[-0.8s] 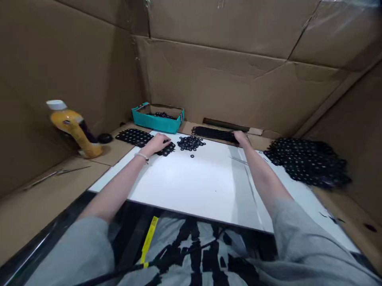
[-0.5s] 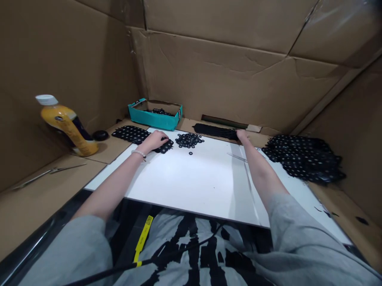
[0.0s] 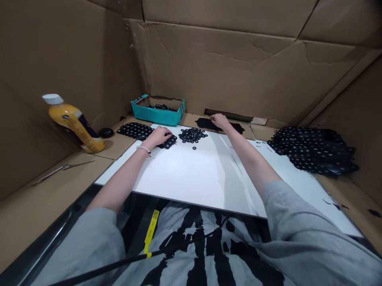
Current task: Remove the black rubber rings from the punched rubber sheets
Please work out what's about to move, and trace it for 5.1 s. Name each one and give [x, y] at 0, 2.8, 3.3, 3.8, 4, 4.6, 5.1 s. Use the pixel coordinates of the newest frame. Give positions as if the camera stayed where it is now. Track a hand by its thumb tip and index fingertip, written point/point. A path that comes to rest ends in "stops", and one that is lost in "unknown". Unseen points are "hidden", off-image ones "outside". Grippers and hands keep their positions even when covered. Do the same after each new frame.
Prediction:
black perforated rubber sheet: [165, 141] hidden hidden [165, 170] [178, 169] [190, 168] [192, 168]
white pen-shaped tool: [243, 151] [243, 151] [243, 151] [257, 141] [245, 143] [242, 153] [246, 151]

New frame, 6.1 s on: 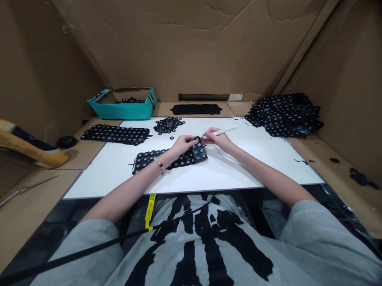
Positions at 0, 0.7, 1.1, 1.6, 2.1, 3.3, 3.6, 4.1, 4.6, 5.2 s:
black perforated rubber sheet: [171, 160] [171, 160] [171, 159] [170, 159] [173, 158] [174, 159] [174, 158] [174, 158] [176, 157] [179, 158]
left hand: [200, 141]/[199, 143] [202, 145]/[199, 143] [201, 146]/[198, 143] [201, 147]/[196, 148] [197, 141]/[194, 144] [199, 149]/[197, 142] [199, 150]/[200, 140] [198, 148]/[200, 137] [197, 145]/[192, 145] [199, 147]/[195, 146]
right hand: [201, 133]/[206, 136] [201, 134]/[205, 138] [201, 138]/[206, 140] [201, 139]/[205, 142] [204, 135]/[208, 138] [202, 140]/[205, 143] [203, 141]/[206, 144] [201, 140]/[205, 144] [204, 140]/[207, 142] [201, 140]/[203, 143]

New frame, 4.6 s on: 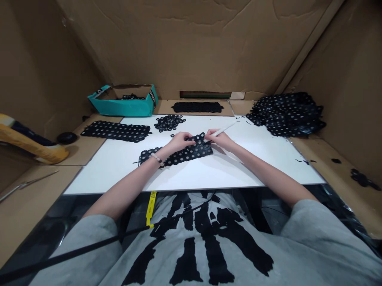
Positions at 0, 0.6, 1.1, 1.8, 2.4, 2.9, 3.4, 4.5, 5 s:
black perforated rubber sheet: [177, 155] [179, 156] [179, 156] [179, 156] [179, 156] [182, 155] [183, 156] [183, 156] [188, 156]
white pen-shaped tool: [221, 130] [218, 134] [216, 135] [217, 133] [213, 136] [220, 131] [215, 136] [212, 139] [216, 133]
right hand: [204, 138]/[207, 140] [201, 137]/[204, 141] [201, 138]/[204, 142] [202, 140]/[204, 143] [199, 139]/[203, 144] [204, 139]/[206, 141] [200, 140]/[204, 143] [199, 142]/[201, 145] [202, 138]/[203, 141]

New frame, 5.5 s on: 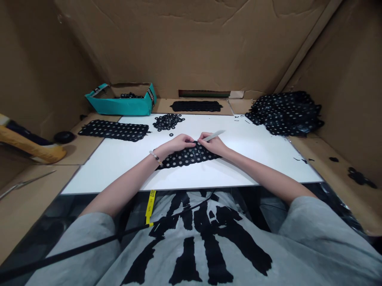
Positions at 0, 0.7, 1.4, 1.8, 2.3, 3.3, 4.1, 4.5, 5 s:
left hand: [198, 146]/[194, 147] [197, 146]/[193, 147] [196, 151]/[196, 142] [196, 148]/[196, 139] [195, 146]/[192, 145] [195, 150]/[196, 141] [192, 144]/[189, 145] stops

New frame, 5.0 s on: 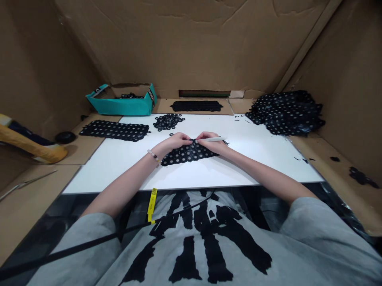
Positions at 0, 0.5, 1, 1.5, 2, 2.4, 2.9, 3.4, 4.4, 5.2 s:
black perforated rubber sheet: [193, 152] [194, 152] [193, 151] [193, 151] [194, 151] [198, 149] [199, 149] [198, 150] [199, 150] [203, 149]
white pen-shaped tool: [212, 140] [214, 137] [214, 137] [211, 139] [211, 139] [214, 135] [211, 139] [213, 138] [212, 138] [218, 133]
left hand: [194, 143]/[191, 146] [194, 149]/[192, 144] [194, 150]/[197, 139] [193, 148]/[196, 139] [193, 148]/[195, 139] [192, 144]/[190, 144] [193, 145]/[191, 146] [192, 148]/[192, 141] [194, 149]/[196, 140] [193, 144]/[191, 143]
right hand: [198, 141]/[197, 142] [200, 140]/[199, 142] [200, 142]/[200, 144] [199, 143]/[199, 145] [200, 143]/[200, 145] [200, 138]/[200, 140] [198, 140]/[198, 142] [199, 143]/[200, 145] [199, 143]/[199, 145] [202, 138]/[205, 140]

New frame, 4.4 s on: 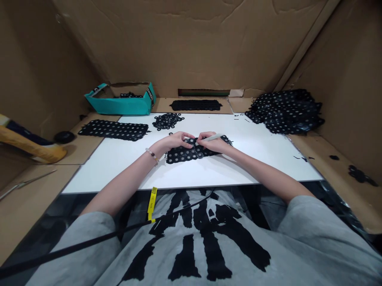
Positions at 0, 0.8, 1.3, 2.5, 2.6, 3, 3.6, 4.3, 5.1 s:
black perforated rubber sheet: [198, 149] [203, 148] [204, 148] [204, 148] [204, 148] [204, 148] [204, 148] [209, 147] [209, 147]
white pen-shaped tool: [211, 137] [217, 132] [212, 137] [212, 137] [212, 137] [213, 137] [211, 138] [214, 135] [212, 138]

